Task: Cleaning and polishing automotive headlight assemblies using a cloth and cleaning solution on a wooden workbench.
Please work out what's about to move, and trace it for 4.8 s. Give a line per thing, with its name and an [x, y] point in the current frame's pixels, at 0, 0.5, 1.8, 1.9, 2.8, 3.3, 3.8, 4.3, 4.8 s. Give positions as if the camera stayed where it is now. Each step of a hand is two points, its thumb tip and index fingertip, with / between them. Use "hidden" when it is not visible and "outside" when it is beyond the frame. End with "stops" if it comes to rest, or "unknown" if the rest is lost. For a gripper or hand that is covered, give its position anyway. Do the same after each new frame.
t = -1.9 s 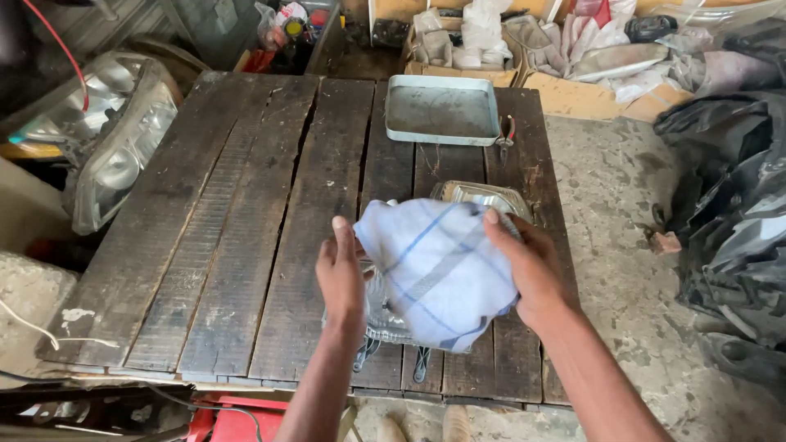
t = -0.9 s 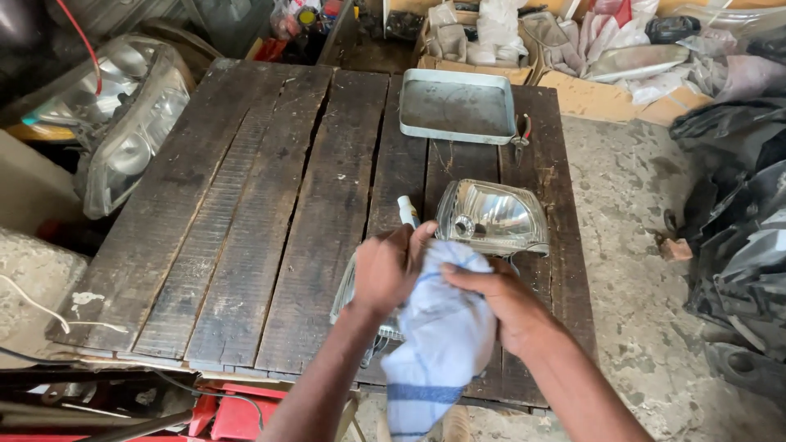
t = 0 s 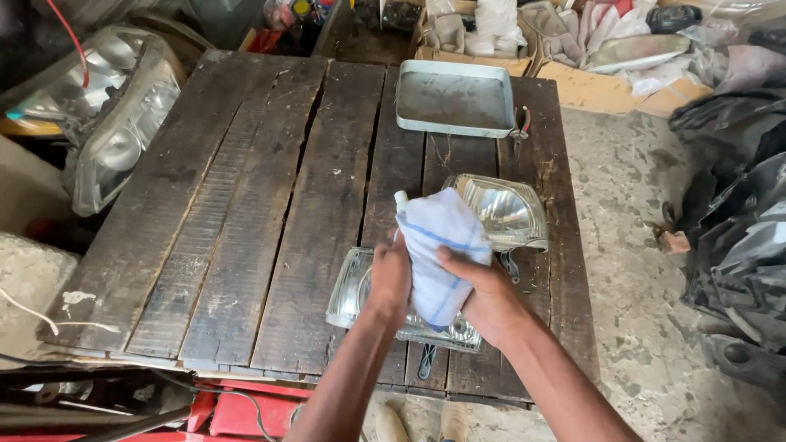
white cloth with blue stripes: [442, 252] [397, 259] [388, 265] [415, 271] [389, 281] [474, 299] [474, 284] [512, 172] [491, 182]
clear headlight assembly: [405, 307] [402, 303] [409, 302] [404, 296] [412, 295] [410, 298] [408, 308] [406, 289] [407, 296]
left hand: [409, 224]/[411, 243] [320, 265]/[338, 285] [295, 264]/[338, 288] [294, 266]/[333, 290] [308, 265]/[328, 299] [327, 259]/[327, 301] [318, 278]/[319, 316] [343, 243]/[339, 257] [444, 187]/[425, 206]
right hand: [432, 244]/[429, 236] [400, 305]/[382, 263] [383, 312]/[370, 263] [407, 322]/[401, 272] [385, 337]/[371, 290] [449, 316]/[472, 281] [465, 308]/[474, 267] [498, 182]/[511, 178] [477, 205]/[482, 185]

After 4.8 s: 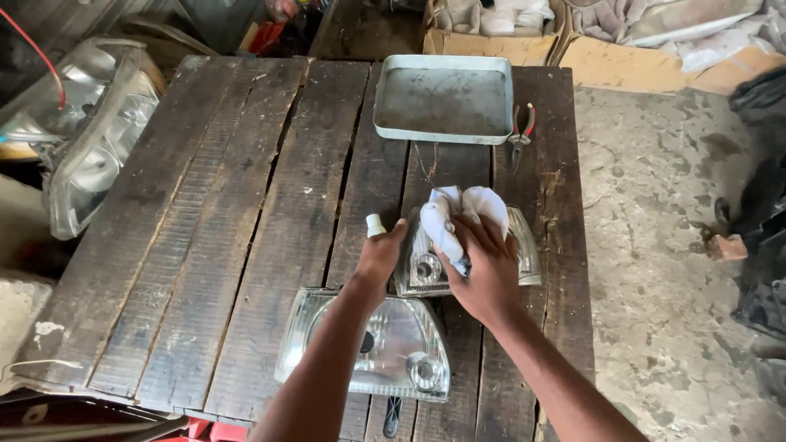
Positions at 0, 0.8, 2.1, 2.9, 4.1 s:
white cloth with blue stripes: [459, 221] [497, 179] [472, 199] [447, 221] [442, 190]
yellowed headlight assembly: [467, 254] [456, 225] [474, 213] [487, 213] [481, 224]
left hand: [407, 224]/[395, 239] [407, 205]/[414, 211] [429, 190]/[441, 207] [422, 195]/[434, 216] [417, 211]/[424, 222]
right hand: [441, 249]/[448, 225] [476, 209]/[480, 181] [451, 231]/[457, 202] [439, 265]/[436, 219] [438, 225]/[434, 186]

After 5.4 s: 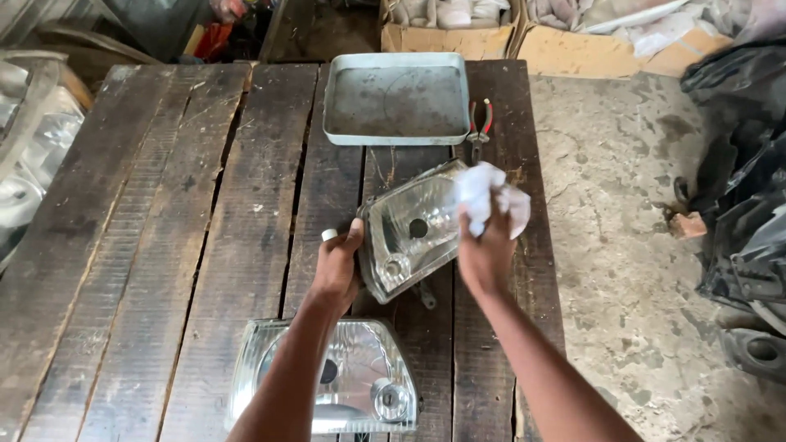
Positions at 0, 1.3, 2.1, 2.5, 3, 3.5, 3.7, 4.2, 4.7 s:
white cloth with blue stripes: [490, 199] [470, 190] [407, 276] [466, 178] [480, 173] [499, 185] [497, 208] [499, 228] [437, 224]
yellowed headlight assembly: [421, 230] [421, 239] [431, 221] [430, 235] [442, 224] [445, 218] [444, 220] [435, 227] [451, 215]
left hand: [367, 217]/[381, 233] [380, 207]/[373, 239] [366, 195]/[369, 242] [383, 183]/[391, 219] [351, 194]/[367, 213] [431, 263]/[401, 201] [426, 262]/[395, 193] [406, 212]/[411, 195] [404, 235]/[400, 227]
right hand: [458, 214]/[484, 184] [443, 212]/[456, 180] [386, 301]/[400, 264] [447, 193]/[464, 190] [467, 190]/[485, 183] [477, 196]/[508, 192] [478, 200]/[513, 201] [481, 218]/[514, 216] [414, 246]/[426, 220]

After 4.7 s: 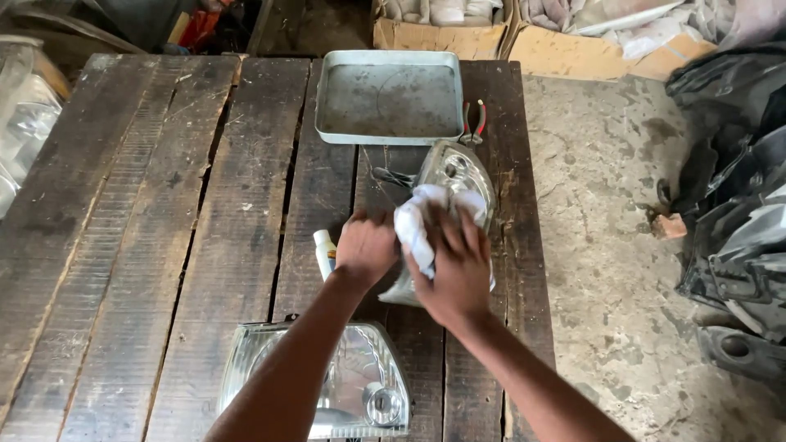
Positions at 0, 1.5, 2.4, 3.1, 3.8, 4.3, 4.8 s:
white cloth with blue stripes: [432, 226] [470, 165] [465, 274] [437, 304] [443, 292] [305, 223] [247, 267]
yellowed headlight assembly: [445, 215] [451, 252] [427, 247] [428, 264] [428, 264] [428, 264] [417, 239]
left hand: [398, 234]/[393, 226] [407, 237]/[398, 243] [376, 248]/[376, 252] [422, 229]/[416, 269] [451, 223]/[445, 234] [251, 158]/[281, 205] [333, 200]/[307, 211]
right hand: [409, 248]/[422, 221] [444, 174]/[463, 163] [452, 297]/[461, 284] [451, 247]/[433, 272] [458, 228]/[441, 256] [465, 237]/[466, 232] [473, 229]/[474, 247]

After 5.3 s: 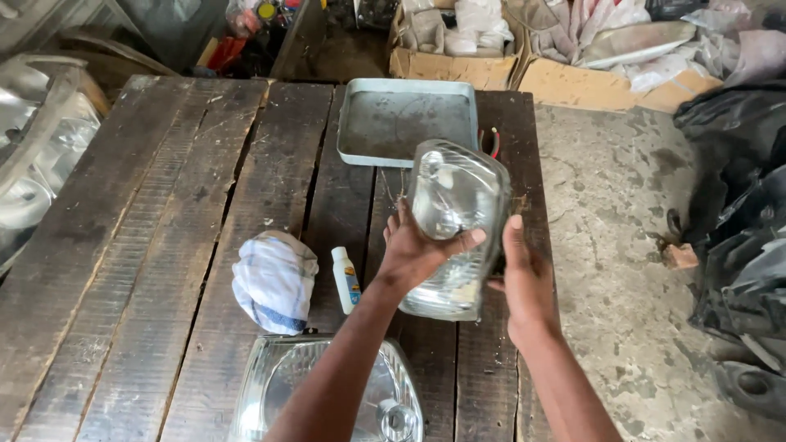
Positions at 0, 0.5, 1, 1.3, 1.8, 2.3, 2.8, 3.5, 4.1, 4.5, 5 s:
yellowed headlight assembly: [454, 228] [405, 258] [382, 253] [374, 245] [356, 260] [357, 260] [363, 257] [383, 241] [396, 230] [419, 243] [432, 267]
left hand: [486, 233]/[402, 202] [381, 217]/[399, 222] [337, 213]/[382, 216] [338, 209]/[381, 211] [343, 223]/[379, 219] [344, 222]/[369, 224] [358, 202]/[389, 197] [324, 195]/[368, 203] [383, 230]/[370, 187] [469, 313]/[451, 239] [452, 328]/[456, 276]
right hand: [508, 216]/[490, 238] [486, 223]/[492, 206] [443, 235]/[448, 209] [445, 224]/[451, 199] [427, 254]/[437, 214] [393, 297]/[424, 205] [415, 274]/[437, 216] [396, 245]/[438, 250] [421, 260]/[451, 229] [425, 289]/[438, 246] [465, 243]/[469, 254]

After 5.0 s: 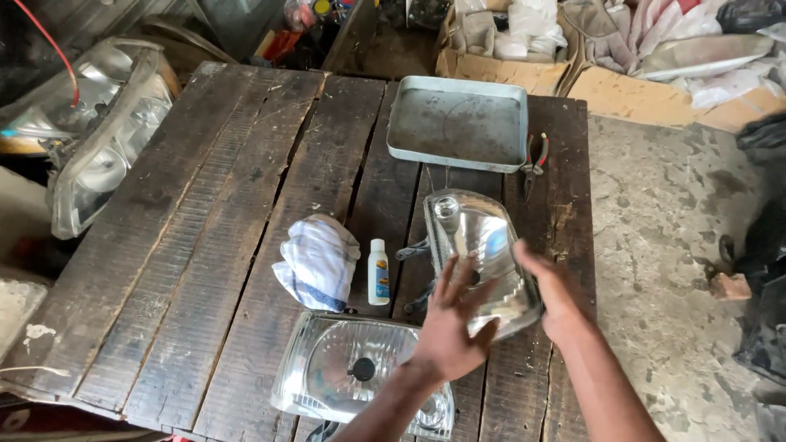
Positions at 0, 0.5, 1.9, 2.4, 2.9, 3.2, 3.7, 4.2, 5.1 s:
clear headlight assembly: [362, 372] [362, 372] [366, 377] [350, 391] [352, 386] [361, 382] [349, 398] [355, 376] [361, 355]
yellowed headlight assembly: [481, 260] [465, 245] stops
left hand: [493, 323]/[503, 272] [458, 265]/[422, 233] [354, 300]/[345, 319] [349, 300]/[331, 316] [334, 295]/[320, 333] [325, 292]/[320, 325] [336, 295]/[327, 331] [325, 281]/[327, 302] [307, 278]/[326, 303]
right hand: [514, 242]/[514, 254] [488, 250]/[506, 219] [473, 270]/[518, 225] [398, 350]/[429, 348] [408, 334]/[433, 343] [420, 333]/[437, 340] [425, 339]/[428, 363] [432, 332]/[449, 328] [459, 319]/[448, 329]

